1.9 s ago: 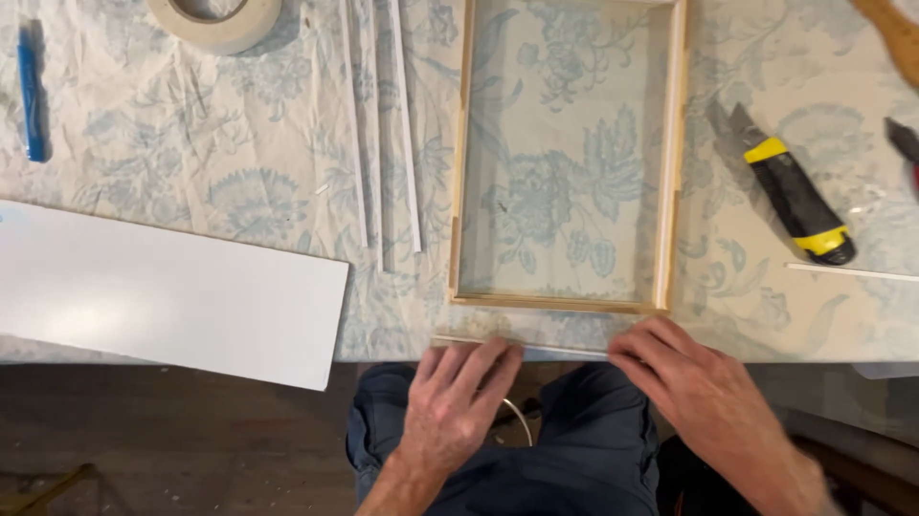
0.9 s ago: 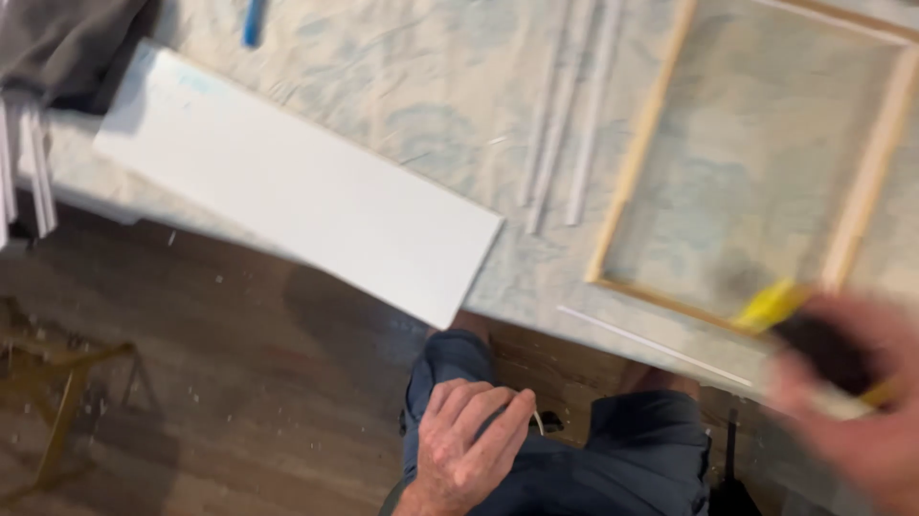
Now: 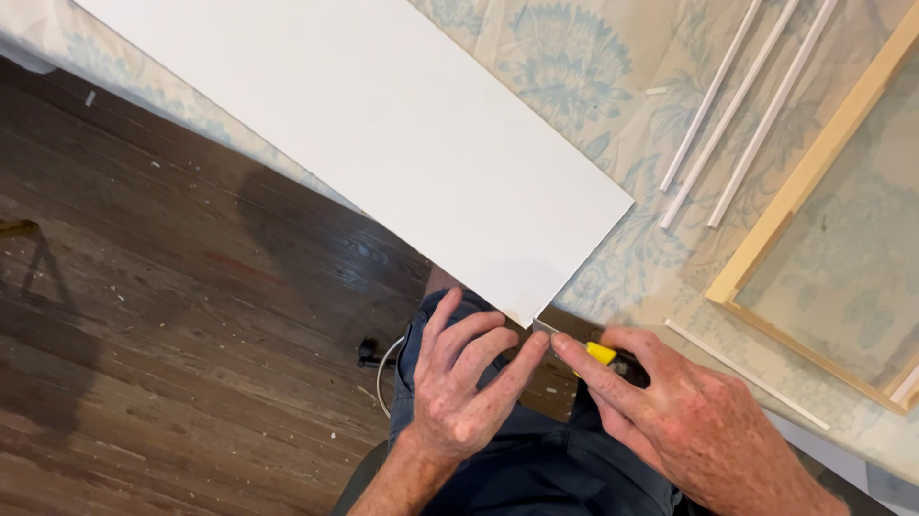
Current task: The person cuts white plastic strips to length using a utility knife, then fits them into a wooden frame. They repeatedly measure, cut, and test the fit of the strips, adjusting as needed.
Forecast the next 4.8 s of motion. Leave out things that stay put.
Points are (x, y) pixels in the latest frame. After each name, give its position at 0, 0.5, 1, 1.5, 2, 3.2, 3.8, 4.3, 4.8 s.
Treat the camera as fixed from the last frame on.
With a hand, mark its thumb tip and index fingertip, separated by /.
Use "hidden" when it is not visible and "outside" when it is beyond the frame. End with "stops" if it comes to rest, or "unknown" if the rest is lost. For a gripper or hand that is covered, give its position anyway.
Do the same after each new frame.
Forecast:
black and yellow utility knife: (632, 371) (632, 370) (632, 371) (631, 369) (629, 378) (626, 377) (620, 380) (617, 386) (775, 444)
left hand: (533, 344)/(543, 337) (525, 350)/(542, 336) (529, 347)/(541, 334) (545, 344)/(535, 323) (540, 352)/(527, 325) (533, 349)/(519, 320) (527, 350)/(515, 320) (527, 357)/(513, 326) (648, 402)/(652, 389)
right hand: (610, 395)/(559, 337) (610, 386)/(556, 338) (607, 380)/(554, 335) (610, 381)/(553, 332) (611, 381)/(552, 338) (601, 388)/(550, 337) (591, 392)/(545, 339) (589, 393)/(544, 343) (718, 450)/(699, 396)

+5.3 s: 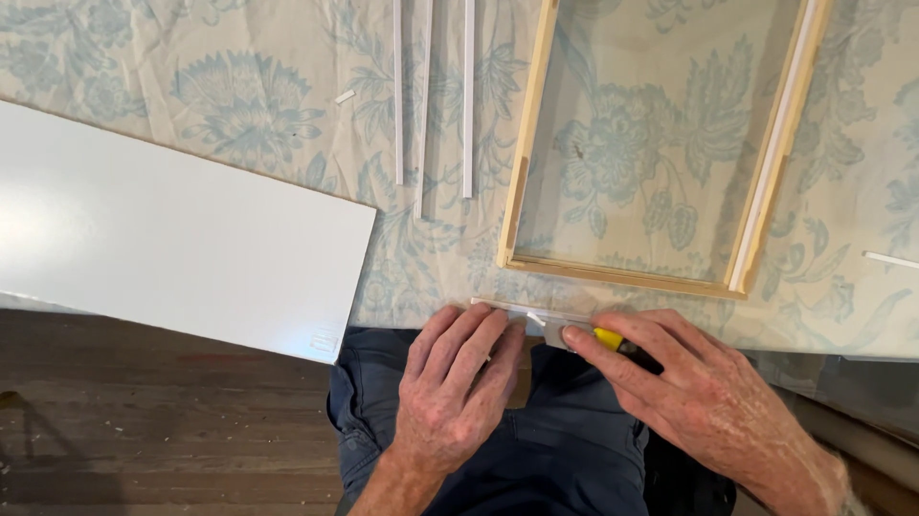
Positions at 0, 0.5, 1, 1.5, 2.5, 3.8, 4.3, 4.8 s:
black and yellow utility knife: (646, 360) (639, 353) (640, 352) (639, 351) (666, 360) (433, 370) (433, 371) (434, 363)
left hand: (517, 338)/(522, 328) (512, 341)/(521, 323) (512, 340)/(522, 321) (515, 339)/(525, 317) (520, 335)/(534, 319) (303, 383)/(311, 370) (299, 388)/(316, 369) (306, 375)/(320, 358)
right hand: (619, 373)/(570, 332) (613, 366)/(562, 325) (615, 364)/(563, 324) (616, 364)/(564, 323) (638, 379)/(591, 331) (436, 387)/(350, 360) (435, 387)/(349, 363) (436, 379)/(351, 352)

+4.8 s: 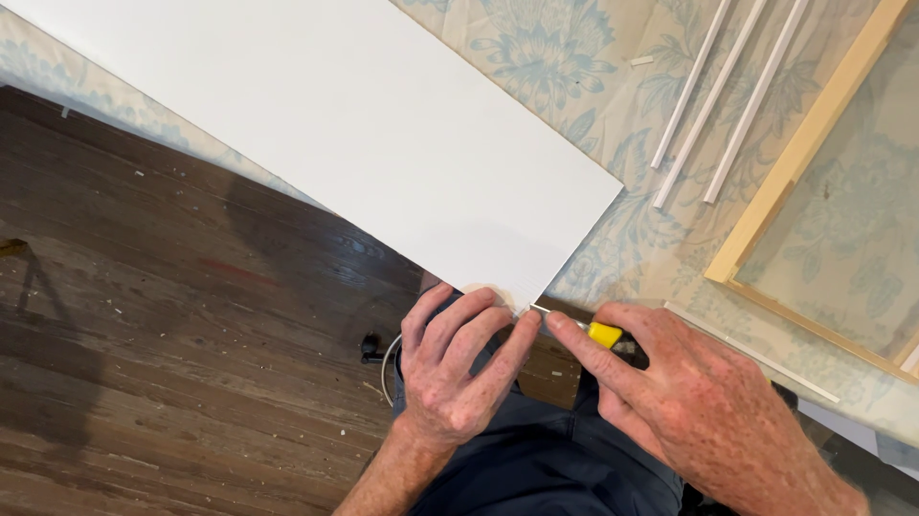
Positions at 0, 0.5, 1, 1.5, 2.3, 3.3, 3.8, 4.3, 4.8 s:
black and yellow utility knife: (639, 355) (639, 354) (639, 353) (636, 355) (634, 365) outside outside outside outside
small piece of white tape: hidden hidden hidden hidden hidden (835, 421) (816, 395) (836, 397) (838, 396)
left hand: (521, 328)/(536, 316) (521, 328)/(535, 316) (533, 321)/(530, 317) (531, 326)/(528, 303) (533, 338)/(518, 306) (785, 445)/(808, 422) (781, 421)/(794, 401) (809, 426)/(826, 405) (810, 425)/(831, 401)
right hand: (618, 370)/(553, 318) (607, 372)/(552, 312) (610, 369)/(554, 313) (604, 370)/(552, 311) (595, 368)/(547, 317) (886, 512)/(880, 450) (876, 468)/(861, 414) (877, 467)/(860, 409) (884, 464)/(866, 410)

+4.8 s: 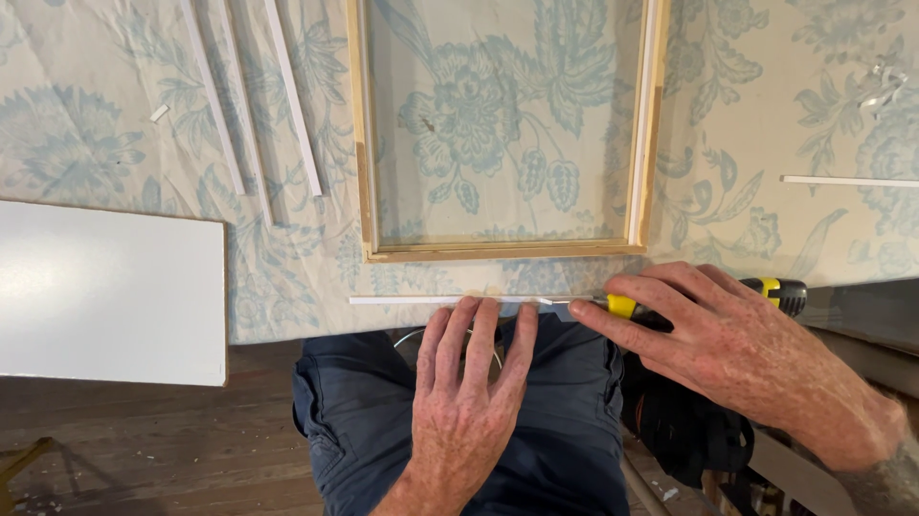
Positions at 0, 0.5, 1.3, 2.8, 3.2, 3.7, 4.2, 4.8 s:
black and yellow utility knife: (669, 308) (673, 310) (686, 339) (657, 354) (659, 356) (476, 360) (477, 353) (481, 355)
left hand: (514, 346)/(531, 311) (518, 341)/(535, 305) (513, 351)/(529, 306) (518, 354)/(512, 307) (509, 360)/(509, 309) (386, 363)/(367, 322) (379, 357)/(364, 312) (384, 356)/(369, 310)
right hand: (651, 338)/(579, 301) (652, 338)/(579, 299) (646, 353)/(586, 299) (614, 353)/(564, 301) (616, 361)/(567, 302) (492, 349)/(420, 307) (487, 351)/(421, 297) (489, 351)/(422, 297)

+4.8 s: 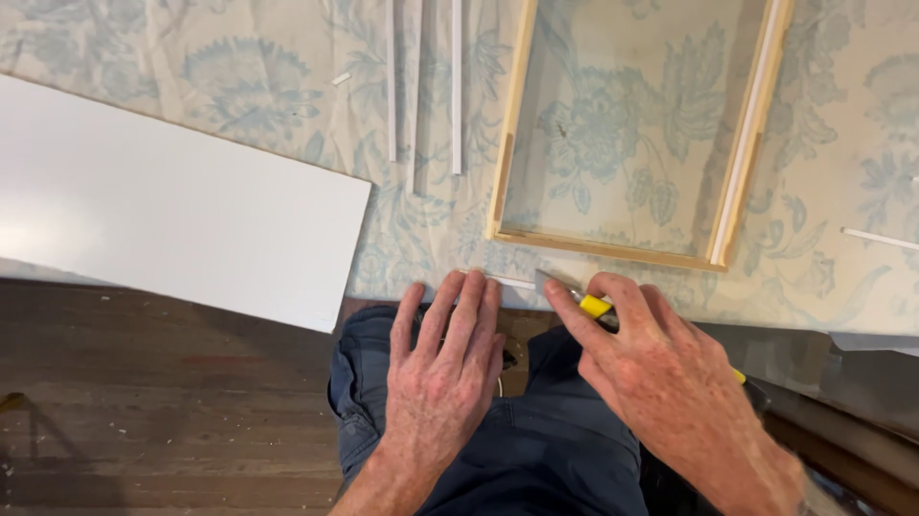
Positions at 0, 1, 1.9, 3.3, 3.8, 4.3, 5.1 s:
black and yellow utility knife: (626, 328) (832, 276) (847, 288) stops
short white plastic strip: (560, 291) (584, 306) outside outside outside outside (569, 400)
left hand: (495, 330)/(493, 285) (552, 312)/(580, 303) outside outside outside outside (604, 467)/(584, 378)
right hand: (592, 339)/(544, 281) (825, 266)/(845, 220) outside outside outside outside outside

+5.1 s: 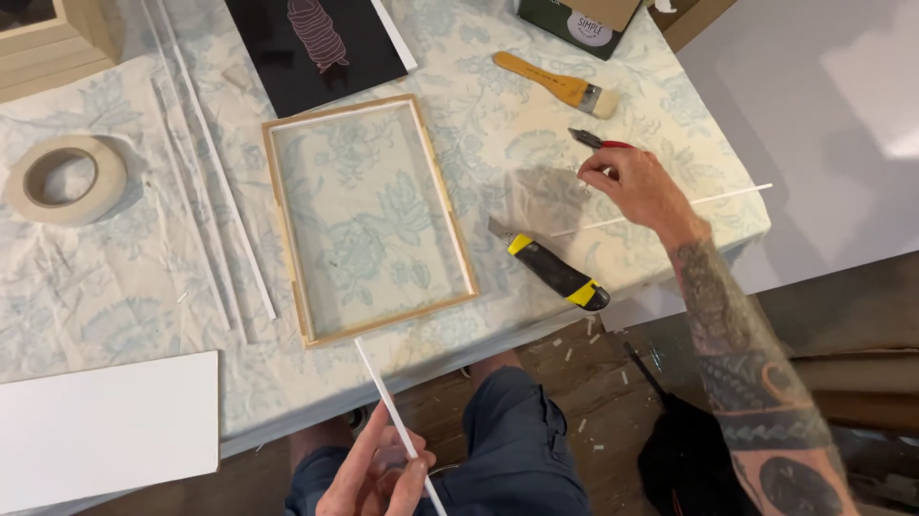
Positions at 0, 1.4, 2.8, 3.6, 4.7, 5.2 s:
short white plastic strip: (401, 429) (384, 422) (326, 457) (327, 463) (317, 393) (350, 373)
left hand: (425, 463)/(387, 404) (402, 451)/(397, 410) (385, 488)/(389, 468) (389, 495)/(385, 477) (351, 407)/(368, 433) (348, 389)/(361, 376)
right hand: (584, 172)/(583, 178) (510, 341)/(505, 326) (396, 507)/(402, 494) (392, 510)/(407, 497) (589, 153)/(588, 158) (583, 146)/(577, 140)

